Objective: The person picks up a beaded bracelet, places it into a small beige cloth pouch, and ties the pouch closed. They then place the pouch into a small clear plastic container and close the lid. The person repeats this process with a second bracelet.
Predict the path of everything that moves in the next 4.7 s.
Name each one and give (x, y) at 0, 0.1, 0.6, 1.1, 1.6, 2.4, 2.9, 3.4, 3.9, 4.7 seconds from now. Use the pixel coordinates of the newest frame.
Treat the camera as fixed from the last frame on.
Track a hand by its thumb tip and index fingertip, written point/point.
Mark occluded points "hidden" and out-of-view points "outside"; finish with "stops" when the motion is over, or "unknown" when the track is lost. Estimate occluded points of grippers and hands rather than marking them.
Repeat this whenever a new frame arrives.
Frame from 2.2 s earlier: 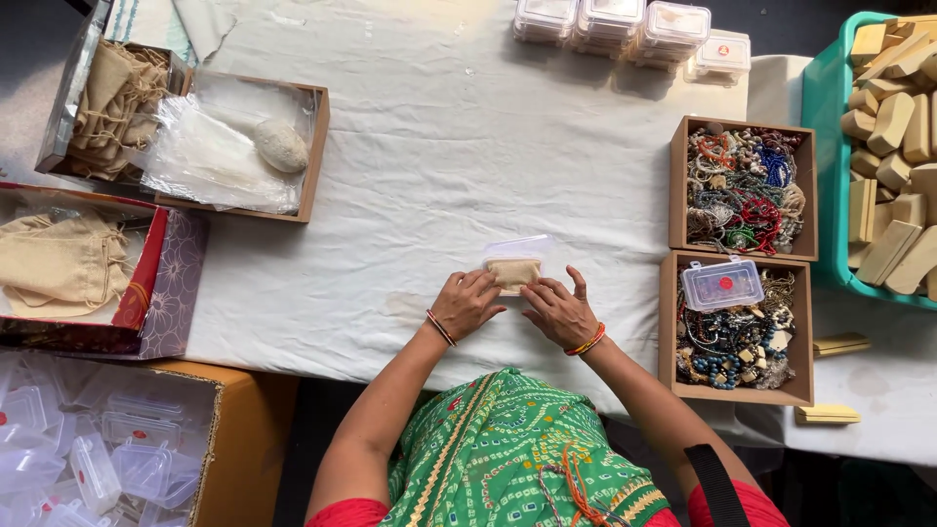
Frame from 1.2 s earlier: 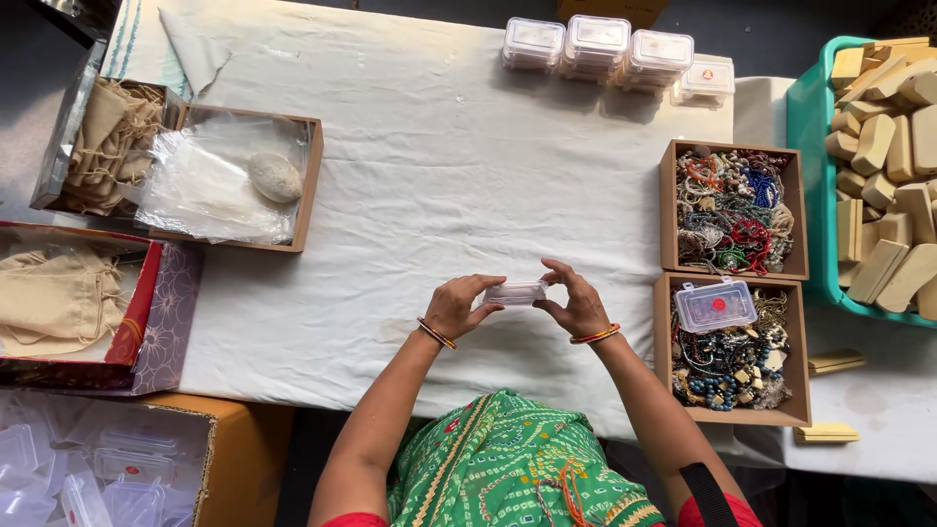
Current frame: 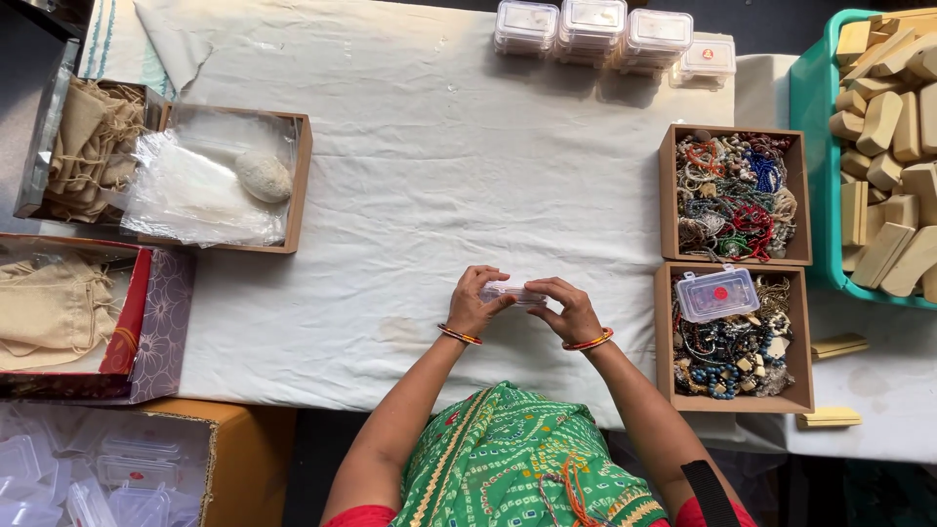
small clear plastic container: (514, 296) (515, 292) (523, 284) (518, 285) (523, 281) (517, 284) (515, 288) (528, 285) (654, 131) (703, 42)
left hand: (517, 300)/(503, 279) (515, 302)/(501, 268) (507, 306)/(491, 270) (501, 284)/(484, 269) (507, 306)/(508, 279) (503, 295)/(495, 261) (492, 316)/(505, 286) (509, 295)/(513, 272) (533, 282)/(526, 228) (531, 283)/(526, 229)
right hand: (528, 312)/(526, 285) (531, 310)/(531, 283) (541, 299)/(554, 279) (535, 304)/(560, 279) (533, 301)/(533, 287) (531, 300)/(530, 259) (537, 307)/(527, 286) (544, 292)/(541, 269) (651, 162)/(667, 142) (694, 65)/(696, 61)

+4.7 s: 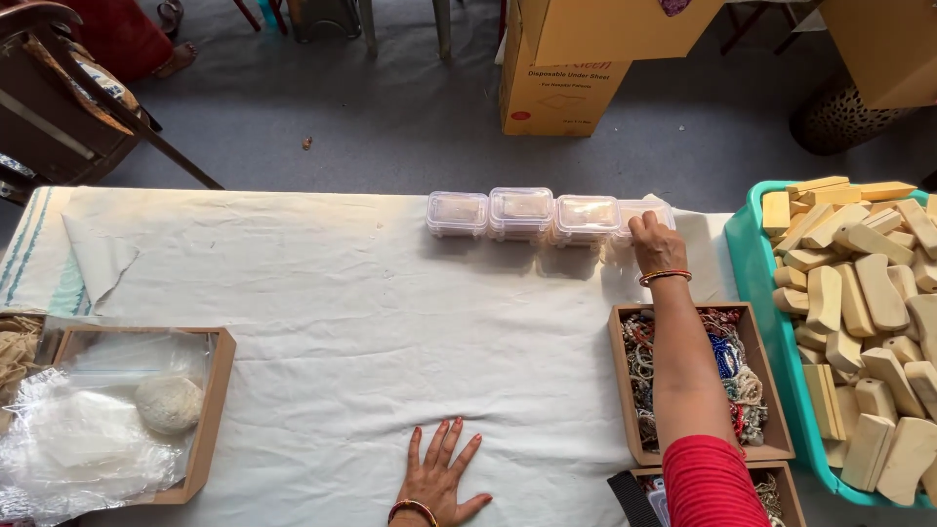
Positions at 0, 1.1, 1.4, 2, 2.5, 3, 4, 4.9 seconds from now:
dark beaded bracelet: hidden hidden outside outside outside outside (392, 508) outside
left hand: (490, 498)/(478, 436) (501, 493)/(497, 446) outside/(546, 518) outside outside outside/(456, 525) (372, 503)/(396, 498) (309, 517)/outside
right hand: (639, 230)/(640, 228) outside outside (630, 526)/(619, 512) outside/(518, 525) outside (412, 500)/(421, 501) outside

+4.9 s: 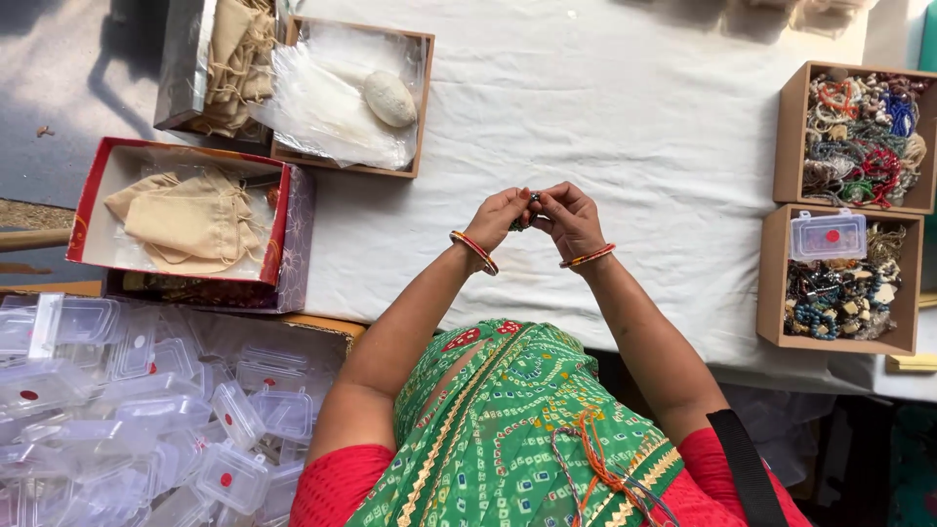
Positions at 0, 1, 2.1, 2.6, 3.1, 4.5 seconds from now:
dark beaded bracelet: (527, 211) (536, 242) (536, 245) (564, 243) (556, 263) (555, 234)
small clear plastic bag: hidden hidden (390, 88) (496, 212) (510, 214) (557, 230)
left hand: (527, 192)/(533, 209) (337, 74)/(342, 65) (355, 57)/(358, 51) (532, 229)/(518, 212) (528, 238)/(530, 236) (536, 218)/(559, 205)
right hand: (546, 197)/(542, 197) (546, 236)/(549, 234) (547, 239)/(551, 236) (575, 237)/(580, 237) (564, 258)/(567, 254) (579, 245)/(577, 239)

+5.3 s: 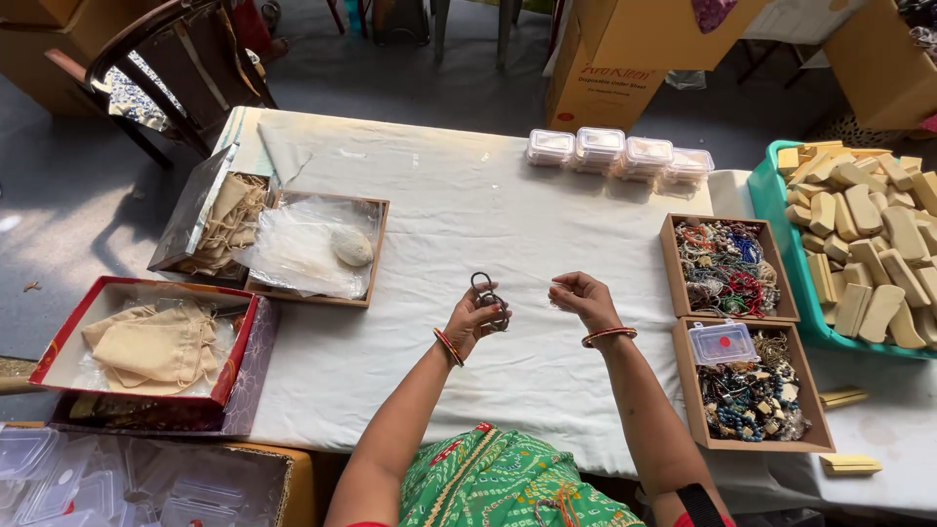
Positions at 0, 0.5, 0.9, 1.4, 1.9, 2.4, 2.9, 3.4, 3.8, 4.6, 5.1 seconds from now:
dark beaded bracelet: (489, 302) (510, 297) (529, 328) (523, 329) (520, 328) (526, 337) (522, 334) (509, 330) (514, 320) (520, 347) (524, 332)
small clear plastic bag: (524, 299) (535, 292) (542, 308) (543, 316) (536, 320) (537, 327) (541, 323) (538, 322) (541, 309) (523, 337) (524, 328)
left hand: (496, 306)/(495, 285) (498, 283)/(510, 278) (508, 296)/(522, 294) (509, 294)/(520, 295) (496, 323)/(512, 313) (506, 323)/(515, 325) (519, 319)/(528, 314) (499, 314)/(504, 312) (511, 323)/(501, 306) (518, 325)/(513, 316) (508, 323)/(514, 324)
right hand: (555, 287)/(554, 281) (554, 285)/(553, 280) (567, 268)/(562, 269) (569, 293)/(570, 295) (546, 310)/(543, 306) (542, 317)/(540, 313) (564, 296)/(558, 295) (566, 308)/(563, 303) (589, 277)/(565, 279) (528, 323)/(528, 321) (532, 338)/(529, 325)

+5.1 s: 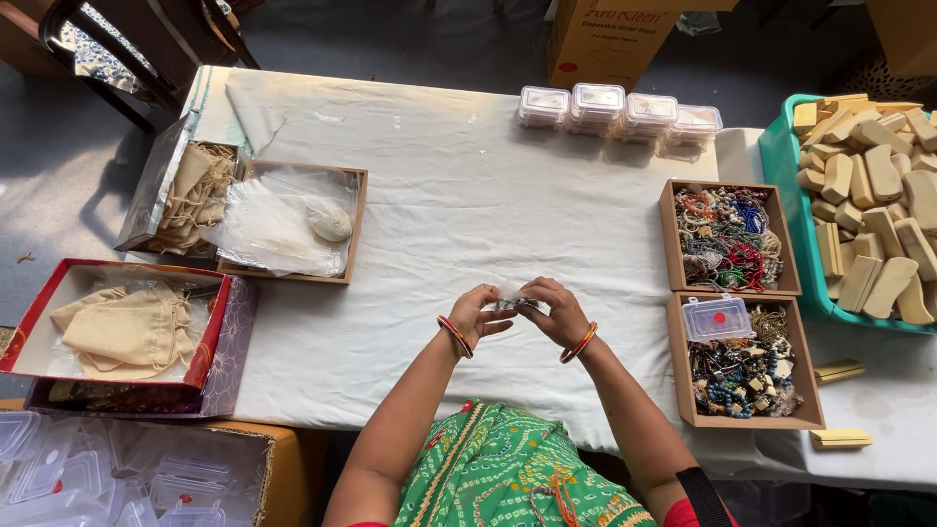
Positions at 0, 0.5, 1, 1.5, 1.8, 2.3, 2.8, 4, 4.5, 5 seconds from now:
dark beaded bracelet: (512, 303) (508, 309) (511, 308) (485, 313) (459, 329) (515, 352) (535, 337) (511, 329) (515, 331) (506, 338)
small clear plastic bag: (512, 299) (508, 309) (511, 308) (485, 313) (459, 329) (515, 352) (535, 337) (511, 329) (515, 331) (506, 338)
beige cloth pouch: hidden hidden (158, 312) (217, 255) (457, 306) (513, 303) (509, 291) (498, 294) stops
left hand: (497, 293)/(502, 294) (484, 298)/(476, 276) (198, 330)/(186, 311) (241, 263)/(228, 268) (450, 300)/(445, 294) (500, 309)/(513, 291) (507, 326)/(523, 314) (496, 333)/(492, 315) (495, 327)/(495, 309) (489, 333)/(495, 315)
right hand: (520, 309)/(517, 296) (512, 306)/(508, 291) (523, 294)/(517, 289) (498, 302)/(492, 296) (466, 336)/(463, 330) (522, 349)/(516, 343) (547, 336)/(555, 340) (517, 329)/(530, 331) (517, 329)/(532, 333) (515, 328)/(520, 311)

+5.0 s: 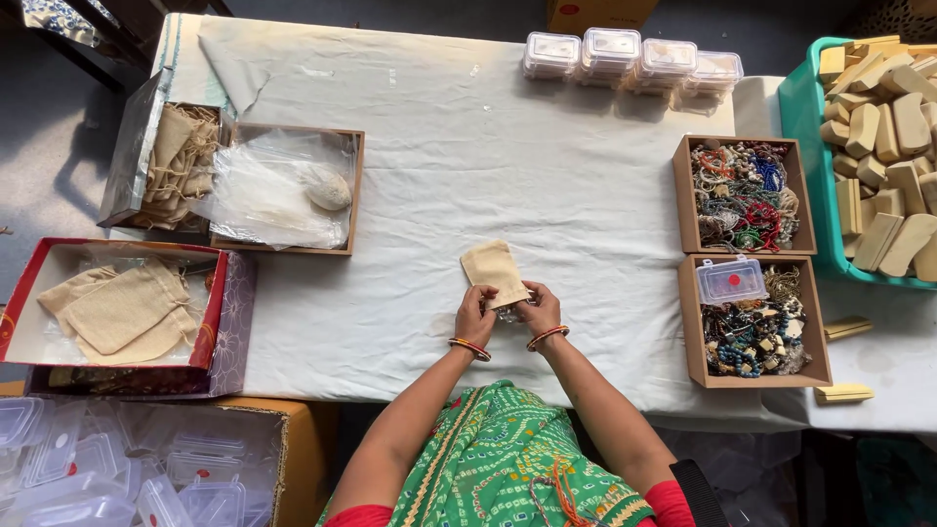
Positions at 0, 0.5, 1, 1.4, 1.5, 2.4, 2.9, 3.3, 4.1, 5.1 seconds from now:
beige cloth pouch: (495, 274) (503, 282) (514, 279) (514, 276) (515, 281) (521, 246) (517, 273) (519, 270) (534, 284) (532, 282)
left hand: (489, 308)/(495, 290) (501, 309)/(504, 290) (499, 274)/(505, 270) (504, 272)/(512, 271) (502, 273)/(511, 271) (496, 262)/(502, 259) (490, 301)/(496, 298) (505, 297)/(509, 294) (520, 314)/(530, 303) (519, 290)/(522, 282)
right hand: (515, 302)/(520, 285) (522, 293)/(535, 286) (511, 281)/(524, 261) (516, 279)/(524, 273) (524, 277)/(531, 274) (546, 258)/(539, 254) (548, 297)/(542, 298) (538, 307)/(530, 296) (551, 315)/(547, 302) (552, 294)/(548, 285)

